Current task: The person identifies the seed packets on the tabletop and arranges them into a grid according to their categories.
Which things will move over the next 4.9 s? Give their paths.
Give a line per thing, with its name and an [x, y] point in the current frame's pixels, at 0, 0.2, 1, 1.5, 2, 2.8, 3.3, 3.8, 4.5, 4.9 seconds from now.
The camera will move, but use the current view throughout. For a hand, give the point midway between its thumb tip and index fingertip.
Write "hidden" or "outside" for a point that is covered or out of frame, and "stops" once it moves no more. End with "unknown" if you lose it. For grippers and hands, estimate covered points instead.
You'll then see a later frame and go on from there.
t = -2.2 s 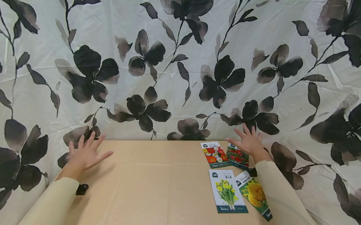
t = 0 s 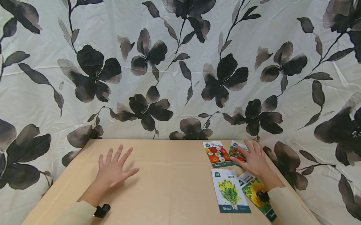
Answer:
left hand: [133, 159] [136, 161] [150, 167] [159, 168] [168, 171] [188, 174] [203, 181] [215, 186] [226, 193] [231, 195]
right hand: [235, 153] [235, 156] [237, 165] [238, 171] [239, 178] [243, 185] [244, 189] stops

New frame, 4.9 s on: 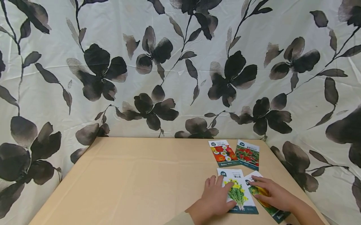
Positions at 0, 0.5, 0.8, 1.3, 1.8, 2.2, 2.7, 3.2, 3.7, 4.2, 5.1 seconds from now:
white seed packet with yellow dandelions: [237, 191] [237, 191] [237, 191] [237, 191] [236, 191] [236, 191] [234, 192] [231, 192] [230, 193] [226, 193] [219, 194]
left hand: [237, 197] [244, 199] [247, 198] [249, 197] [248, 194] [247, 195] [246, 196] [243, 197] [242, 198] [239, 198] [232, 199]

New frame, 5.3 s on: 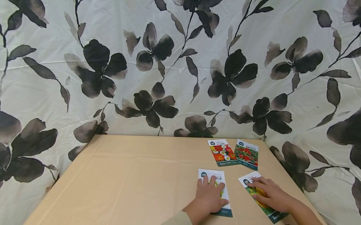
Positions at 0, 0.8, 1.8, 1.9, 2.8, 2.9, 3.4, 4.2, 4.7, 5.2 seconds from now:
white seed packet with yellow dandelions: [215, 193] [210, 193] [203, 189] [203, 189] [193, 189] [192, 189] [186, 189] [178, 189] [172, 189] [167, 188]
left hand: [228, 197] [222, 198] [216, 194] [215, 194] [205, 193] [204, 193] [199, 192] [191, 191] [184, 192] [179, 192]

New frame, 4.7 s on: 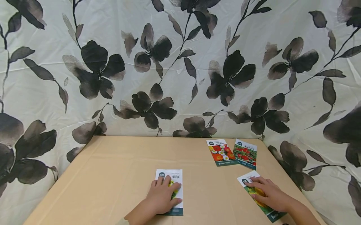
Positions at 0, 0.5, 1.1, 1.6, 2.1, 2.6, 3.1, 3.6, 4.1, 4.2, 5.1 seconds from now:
white seed packet with yellow dandelions: [169, 192] [164, 192] [161, 191] [157, 191] stops
left hand: [181, 195] [176, 195] [172, 195] [169, 195] stops

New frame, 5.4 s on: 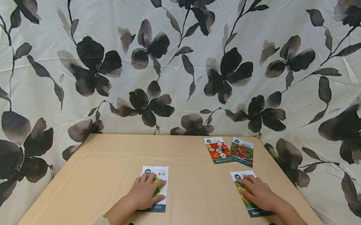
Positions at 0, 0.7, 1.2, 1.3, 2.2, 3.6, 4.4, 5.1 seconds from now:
seed packet with large yellow sunflower: [252, 193] [249, 193] [247, 193] [247, 193] [246, 193] [243, 193] [242, 193] [238, 193]
right hand: [237, 188] [234, 188] [232, 188] [231, 188] [231, 189] [227, 189] [226, 190] [223, 189]

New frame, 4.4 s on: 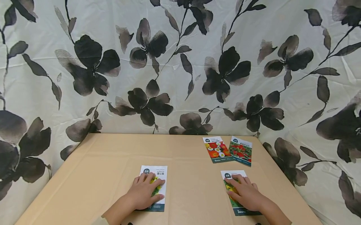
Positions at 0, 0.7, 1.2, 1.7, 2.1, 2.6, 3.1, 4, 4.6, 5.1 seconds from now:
seed packet with large yellow sunflower: [240, 192] [237, 192] [234, 184] [230, 184] [227, 185] [224, 184] [220, 184] [213, 184] stops
right hand: [225, 189] [221, 188] [219, 182] [215, 182] [212, 182] [209, 182] [205, 182] [197, 181] stops

